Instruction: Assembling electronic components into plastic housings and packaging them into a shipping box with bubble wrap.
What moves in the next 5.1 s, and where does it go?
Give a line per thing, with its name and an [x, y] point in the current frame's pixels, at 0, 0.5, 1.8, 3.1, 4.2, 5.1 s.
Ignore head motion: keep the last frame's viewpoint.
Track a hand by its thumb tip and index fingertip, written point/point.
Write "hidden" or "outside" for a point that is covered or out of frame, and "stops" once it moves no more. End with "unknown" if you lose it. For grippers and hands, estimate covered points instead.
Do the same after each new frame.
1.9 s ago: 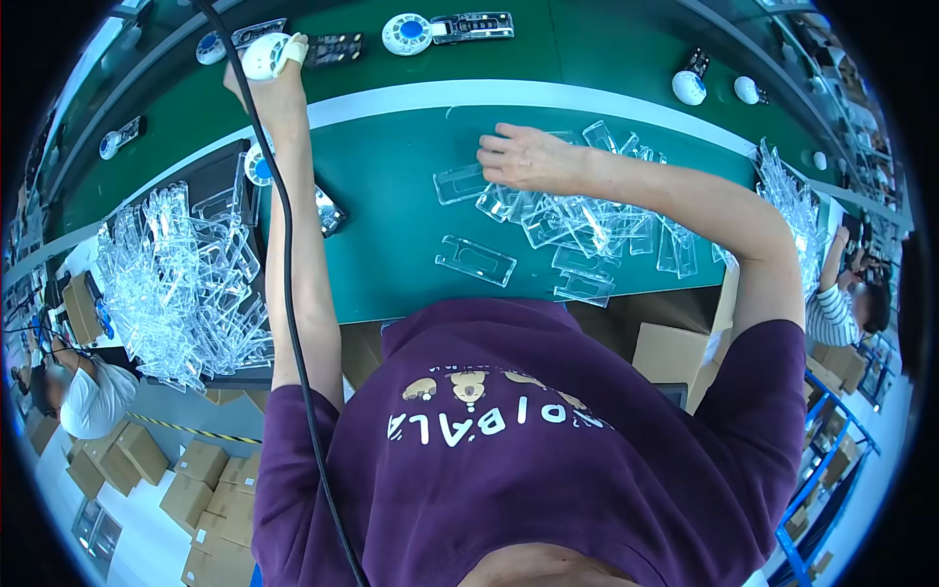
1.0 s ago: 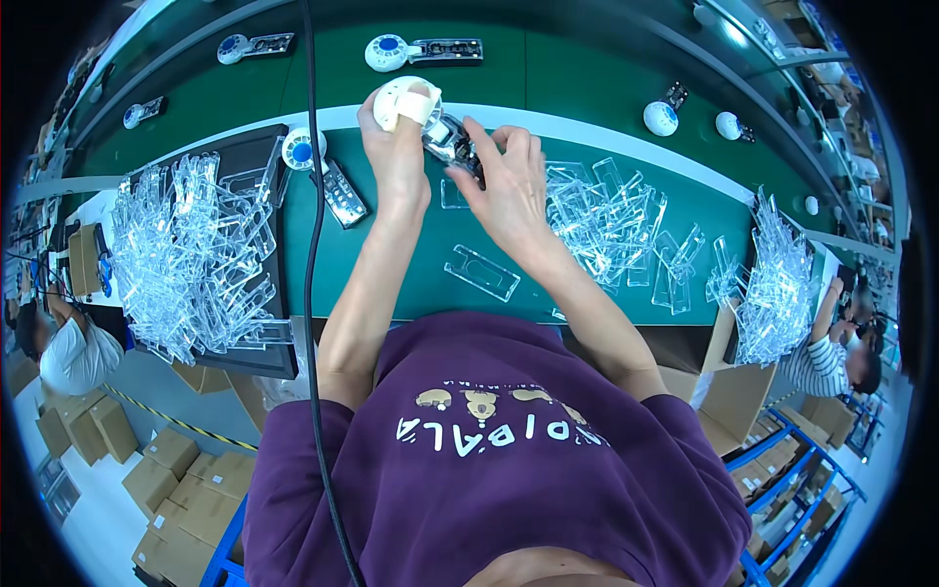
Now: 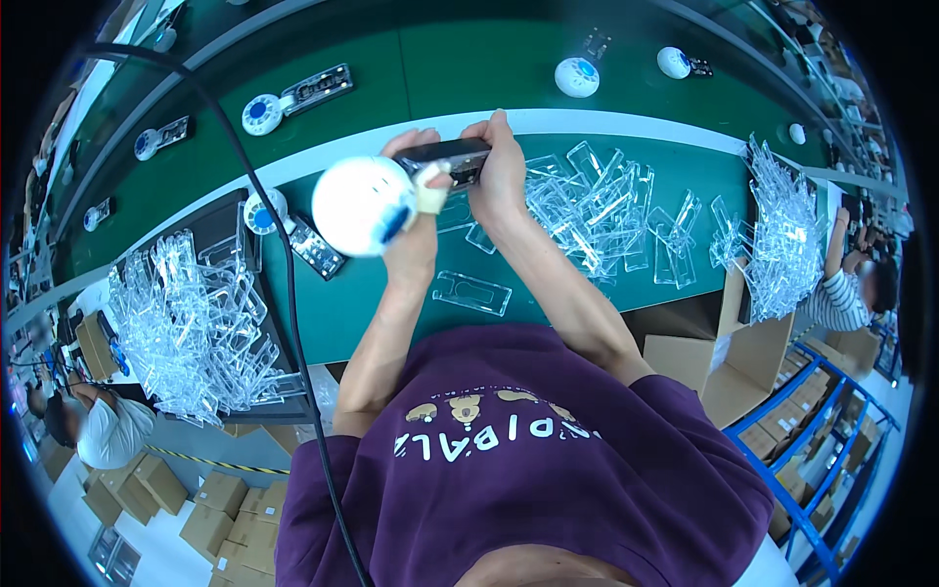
white fan with black handle: [403, 188] [393, 67] [132, 177] stops
white fan with black handle: [582, 66] [582, 66] [394, 34] [399, 123] [319, 74] [215, 128]
white fan with black handle: [682, 63] [682, 63] [682, 63] [682, 63] [682, 63] [414, 62]
clear plastic cover: [446, 167] [417, 71] hidden [232, 116] stops
clear plastic cover: [456, 214] [456, 214] [513, 125] [444, 142] [326, 98] [227, 141]
clear plastic cover: hidden hidden hidden hidden [599, 180] [622, 174]
left hand: [452, 168]/[415, 132] [380, 38]/[376, 42] [385, 12]/[321, 9] [409, 94]/[416, 81] [320, 51]/[290, 59] [367, 7]/[366, 6]
right hand: [504, 113]/[467, 134] [459, 53]/[464, 59] [535, 144]/[529, 110] [458, 167]/[466, 108] [622, 147]/[627, 149] [632, 208]/[617, 184]

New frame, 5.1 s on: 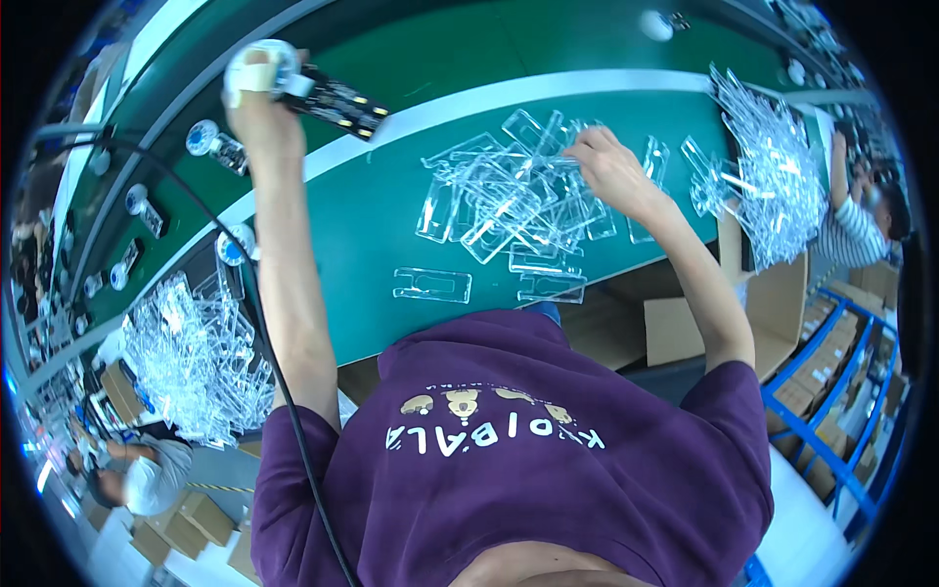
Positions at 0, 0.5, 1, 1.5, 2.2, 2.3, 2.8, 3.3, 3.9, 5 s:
white fan with black handle: [302, 88] [378, 113] [365, 96] [400, 170] [284, 94] [274, 97] [158, 192] stops
white fan with black handle: [663, 25] [663, 25] [663, 25] [663, 25] [663, 25] [663, 25] outside outside [332, 114] [459, 34]
clear plastic cover: [584, 138] [422, 122] [422, 97] [445, 145] [302, 116] [284, 120] [166, 204] stops
clear plastic cover: hidden hidden hidden hidden [592, 149] [594, 150] [609, 123] [535, 76] [413, 113] [463, 74]
left hand: [254, 55]/[262, 50] [346, 87]/[335, 89] [325, 97]/[325, 76] [458, 156]/[406, 106] [304, 63]/[298, 75] [285, 64]/[260, 77] [540, 28]/[488, 20] [428, 1]/[387, 3] [368, 54]/[333, 67] [426, 46]/[420, 42]
right hand: [583, 167]/[560, 146] [423, 164]/[425, 107] [447, 146]/[431, 89] [503, 92]/[463, 111] [594, 138]/[611, 137] [597, 151]/[613, 146] [622, 126]/[612, 123] [530, 103]/[549, 65] [422, 135]/[431, 78] [528, 85]/[522, 108]

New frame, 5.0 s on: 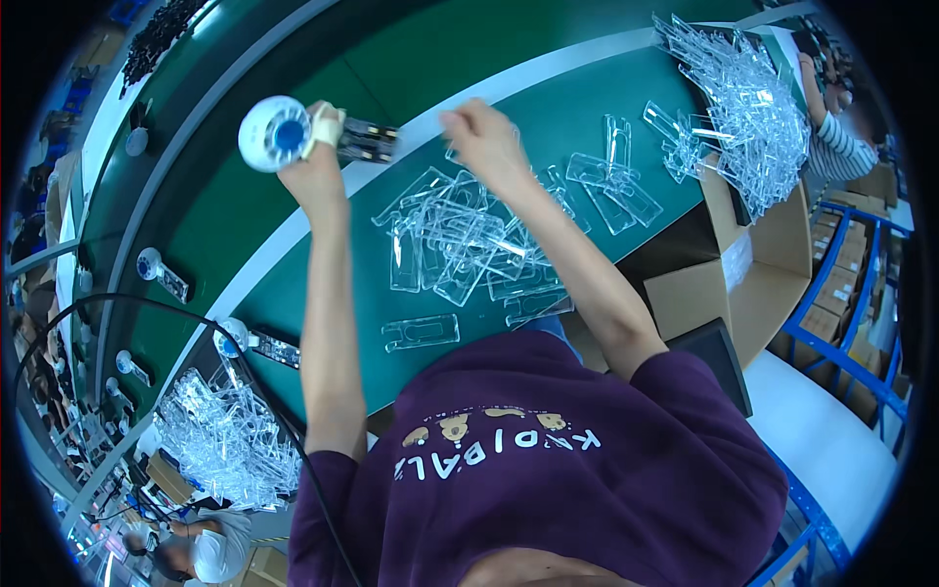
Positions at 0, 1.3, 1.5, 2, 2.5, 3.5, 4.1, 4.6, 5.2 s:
white fan with black handle: [315, 136] [137, 357] stops
white fan with black handle: [257, 345] [272, 307] [279, 265] [296, 235] [316, 246] [270, 142] [206, 214] stops
white fan with black handle: [473, 63] [473, 63] [473, 63] [473, 63] [473, 63] [473, 63] [473, 63] outside [252, 135]
clear plastic cover: [365, 141] [187, 274] stops
clear plastic cover: hidden [461, 160] [347, 219] [338, 219] [368, 224] [297, 157] [214, 237] stops
clear plastic cover: hidden hidden [467, 173] [467, 173] [467, 173] [467, 173] [483, 155] [521, 139] [488, 106]
left hand: [328, 112]/[324, 106] [240, 293]/[217, 296] [233, 272]/[224, 266] [259, 246]/[250, 238] [284, 279]/[306, 229] [265, 128]/[269, 137] [482, 14]/[447, 11] [455, 13]/outside [173, 139]/[195, 108]
right hand: [449, 111]/[453, 134] [431, 184]/[437, 141] [321, 299]/[297, 250] [322, 282]/[292, 245] [350, 285]/[295, 245] [464, 145]/[460, 130] [480, 136]/[470, 124] [582, 146]/[558, 137] [491, 136]/[494, 98]

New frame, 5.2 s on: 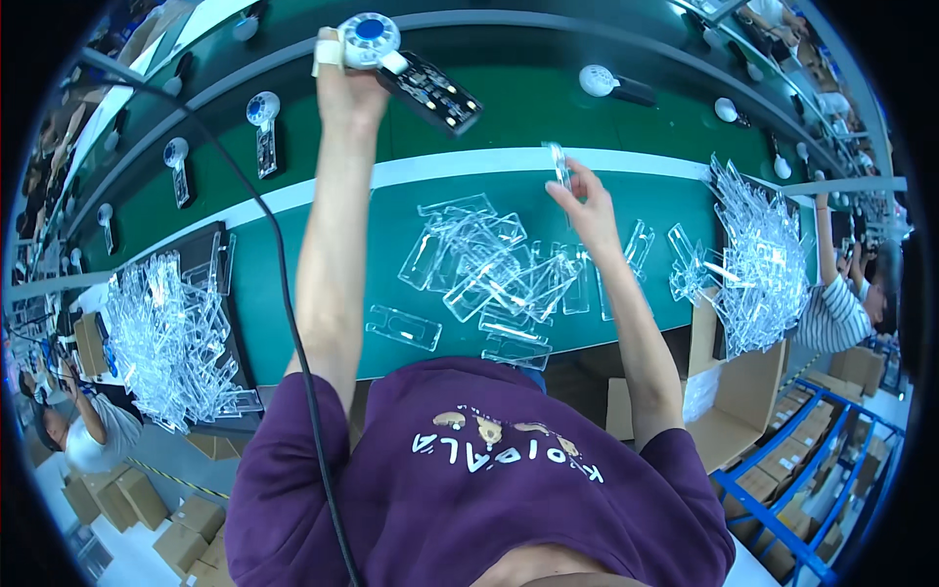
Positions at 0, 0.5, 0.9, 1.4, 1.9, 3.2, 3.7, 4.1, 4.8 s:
white fan with black handle: [406, 70] [314, 171] [398, 151] [515, 190] [405, 83] [276, 112] stops
white fan with black handle: [613, 84] [613, 84] [613, 84] [613, 84] [613, 84] [531, 122] [494, 155] [486, 140] [467, 156]
clear plastic cover: [559, 166] [417, 165] [456, 160] [521, 183] [408, 110] [261, 135] stops
clear plastic cover: [638, 247] [638, 247] [638, 247] [638, 247] hidden [590, 187] [532, 158] [505, 166] [507, 176]
left hand: [322, 36]/[350, 28] [342, 84]/[379, 69] [406, 110]/[423, 87] [545, 196]/[517, 144] [417, 66]/[409, 77] [499, 119]/[481, 51] [453, 91]/[451, 89] [463, 93]/[449, 88] [489, 142]/[499, 126]
right hand: [549, 190]/[565, 163] [408, 186]/[442, 130] [452, 190]/[474, 126] [579, 149]/[540, 165] [621, 208]/[636, 232] [588, 155]/[541, 154] [517, 193]/[548, 145] [493, 185]/[530, 138] [500, 191]/[512, 131]

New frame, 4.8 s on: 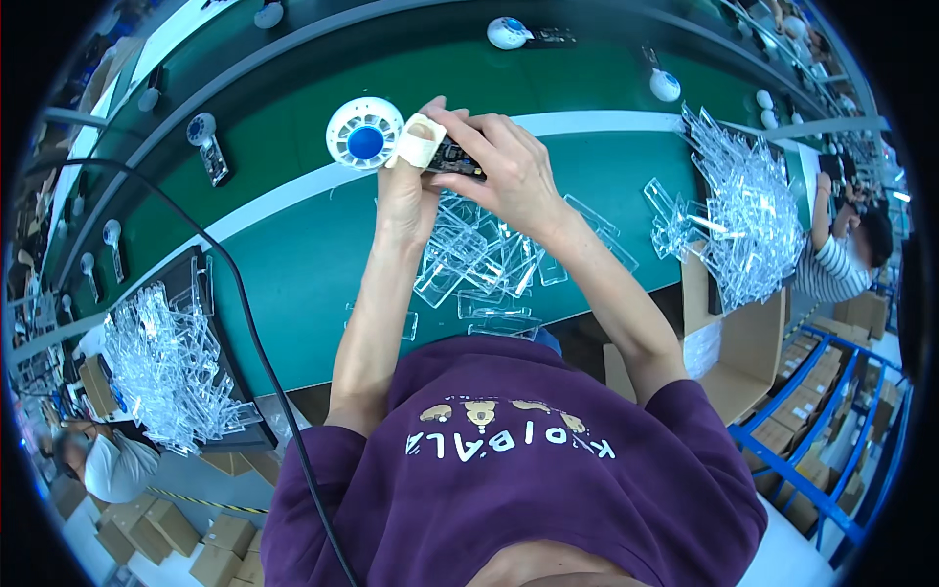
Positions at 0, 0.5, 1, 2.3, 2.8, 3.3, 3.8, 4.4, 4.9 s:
white fan with black handle: [406, 144] [463, 201] [324, 91] [142, 197] stops
white fan with black handle: [528, 34] [528, 34] [528, 34] [388, 105] [389, 141] [380, 129] [379, 152] [381, 99] [234, 132]
clear plastic cover: [455, 157] [519, 173] [353, 106] [216, 149] stops
clear plastic cover: hidden hidden [665, 181] [502, 157] [436, 141] [405, 151] [429, 159] [413, 123] [235, 150]
clear plastic cover: hidden hidden hidden [571, 149] [571, 149] [571, 149] [571, 149] [571, 149] [550, 139]
left hand: [426, 126]/[440, 107] [528, 188]/[497, 142] [342, 63]/[334, 75] [346, 56]/[367, 59] [371, 92]/[376, 92] [372, 99]/[360, 100] [387, 134]/[396, 118] [382, 84]/[387, 88] [407, 98]/[367, 91]
right hand: [448, 173]/[449, 111] [566, 116]/[522, 140] [642, 188]/[655, 165] [510, 172]/[511, 145] [439, 150]/[466, 110] [413, 170]/[437, 116] [445, 142]/[445, 121] [486, 130]/[489, 141] [570, 149]/[556, 123]

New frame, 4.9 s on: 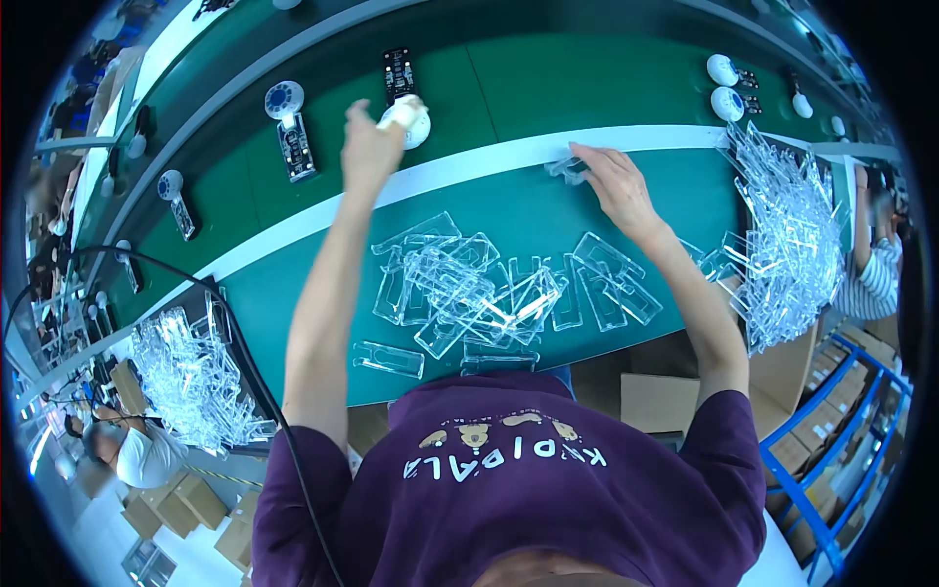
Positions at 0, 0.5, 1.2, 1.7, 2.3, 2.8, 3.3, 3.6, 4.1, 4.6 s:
white fan with black handle: [403, 100] [344, 109] [351, 158] [395, 194] [443, 226] [350, 102] [311, 119] stops
white fan with black handle: [734, 104] [734, 104] [734, 104] [734, 104] [734, 104] [734, 104] [652, 115] [563, 142] [380, 270] [361, 334]
clear plastic cover: [568, 166] [529, 154] [385, 190] [454, 192] [497, 198] [354, 130] [318, 140] stops
clear plastic cover: [678, 252] [678, 252] [678, 252] [678, 252] [678, 252] [668, 248] [654, 193] [579, 160] [467, 174] [469, 209]
left hand: [405, 116]/[363, 108] [374, 109]/[300, 82] [265, 160]/[310, 113] [433, 200]/[401, 155] [533, 221]/[506, 174] [385, 64]/[347, 61] [591, 123]/[567, 69] [514, 70]/[461, 54] [407, 98]/[391, 98] [411, 182]/[422, 140]
right hand: [592, 173]/[577, 144] [537, 173]/[542, 149] [374, 232]/[393, 160] [501, 139]/[468, 145] [593, 135]/[538, 161] [674, 265]/[674, 243] [651, 211]/[669, 186] [578, 193]/[596, 148] [468, 192]/[487, 136] [526, 148]/[495, 141]

